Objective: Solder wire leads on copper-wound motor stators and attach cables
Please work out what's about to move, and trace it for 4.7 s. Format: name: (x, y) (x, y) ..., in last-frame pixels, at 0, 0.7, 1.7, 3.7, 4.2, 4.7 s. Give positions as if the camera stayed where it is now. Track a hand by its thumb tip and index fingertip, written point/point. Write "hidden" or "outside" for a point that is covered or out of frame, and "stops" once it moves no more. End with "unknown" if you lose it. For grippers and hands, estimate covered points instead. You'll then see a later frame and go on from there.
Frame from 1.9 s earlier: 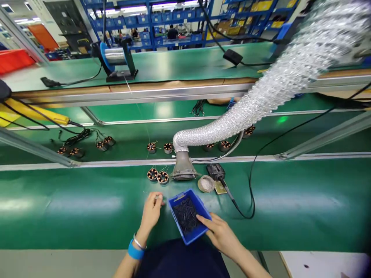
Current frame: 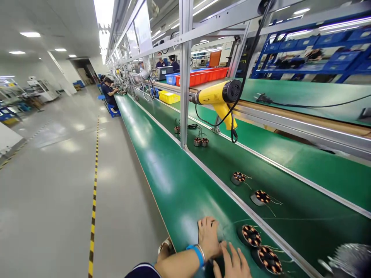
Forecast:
thin silver solder wire: outside outside (257, 146) outside stops
left hand: (225, 242)/(220, 223) outside (231, 205)/(230, 211) (220, 198)/(214, 188) (220, 198)/(213, 189) unknown
right hand: (217, 261)/(219, 244) (242, 261)/(233, 265) outside (263, 170)/(266, 171) (323, 145)/(325, 146) unknown

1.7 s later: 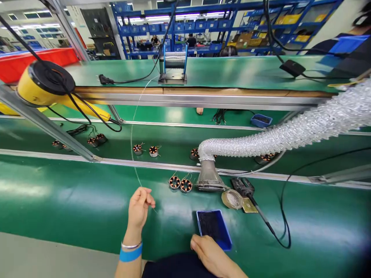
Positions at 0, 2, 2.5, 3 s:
thin silver solder wire: (132, 131) (188, 116) stops
left hand: (146, 190)/(151, 193) (151, 182)/(143, 178) (151, 181)/(143, 179) unknown
right hand: (191, 241)/(194, 253) (161, 140)/(162, 138) (172, 107)/(174, 107) unknown

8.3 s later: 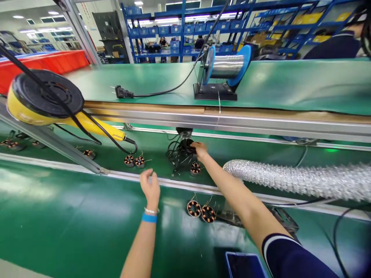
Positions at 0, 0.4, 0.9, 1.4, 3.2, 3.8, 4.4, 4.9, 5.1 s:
bundle of black power cables: (183, 150) (153, 181) outside outside (124, 269) outside stops
left hand: (156, 174)/(155, 170) (155, 174)/(157, 177) outside outside/(55, 275) outside outside outside stops
right hand: (188, 143)/(188, 143) (187, 155)/(186, 156) outside/(126, 224) (161, 261)/(153, 256) outside (237, 272)/(234, 267) outside outside outside

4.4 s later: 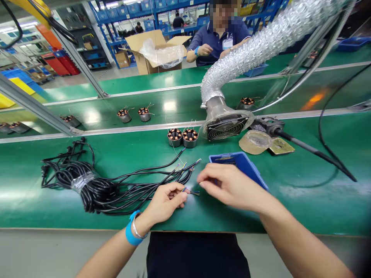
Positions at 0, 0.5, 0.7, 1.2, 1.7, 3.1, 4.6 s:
copper-wound motor stator: (248, 103) (248, 103) (248, 103) (248, 103) (248, 103) (248, 103) (154, 124)
left hand: (188, 195)/(187, 194) (188, 195)/(188, 194) (187, 195)/(189, 195) (188, 195)/(188, 194) (183, 190)/(179, 189) (162, 139)/(163, 142) (156, 129)/(153, 123)
right hand: (205, 180)/(201, 184) (194, 183)/(194, 189) (195, 182)/(195, 188) (193, 186)/(194, 193) (191, 178)/(185, 175) (220, 171)/(217, 171) unknown

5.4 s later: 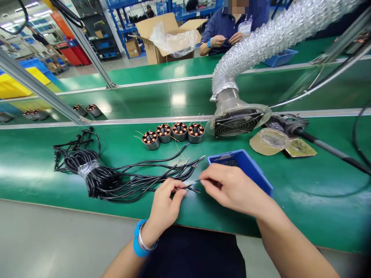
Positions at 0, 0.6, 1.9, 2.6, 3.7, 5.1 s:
small black heat-shrink sleeve: (197, 181) (190, 187) (190, 191) (182, 196) hidden hidden
left hand: (184, 189)/(186, 190) (177, 189)/(182, 194) (179, 196)/(184, 200) (177, 195)/(180, 197) (177, 176)/(180, 175) (181, 185)/(181, 185)
right hand: (207, 178)/(203, 184) (197, 185)/(194, 192) (196, 189)/(197, 199) (190, 193)/(186, 199) (221, 168)/(216, 170) (191, 179)/(190, 179)

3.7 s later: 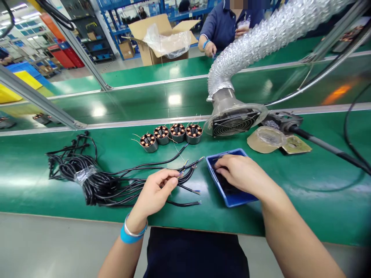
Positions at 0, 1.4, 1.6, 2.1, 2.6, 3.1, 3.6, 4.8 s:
left hand: (177, 179)/(179, 177) (181, 188)/(181, 188) (181, 189)/(181, 188) (179, 190)/(180, 190) (178, 191)/(181, 190) (178, 192)/(183, 192) (181, 195)/(183, 194) (178, 192)/(180, 192)
right hand: (220, 168)/(216, 171) (192, 182)/(190, 182) (191, 183)/(190, 183) (189, 187)/(186, 186) (192, 181)/(185, 172) (191, 185)/(185, 169) (194, 188)/(185, 170) (190, 187)/(183, 168)

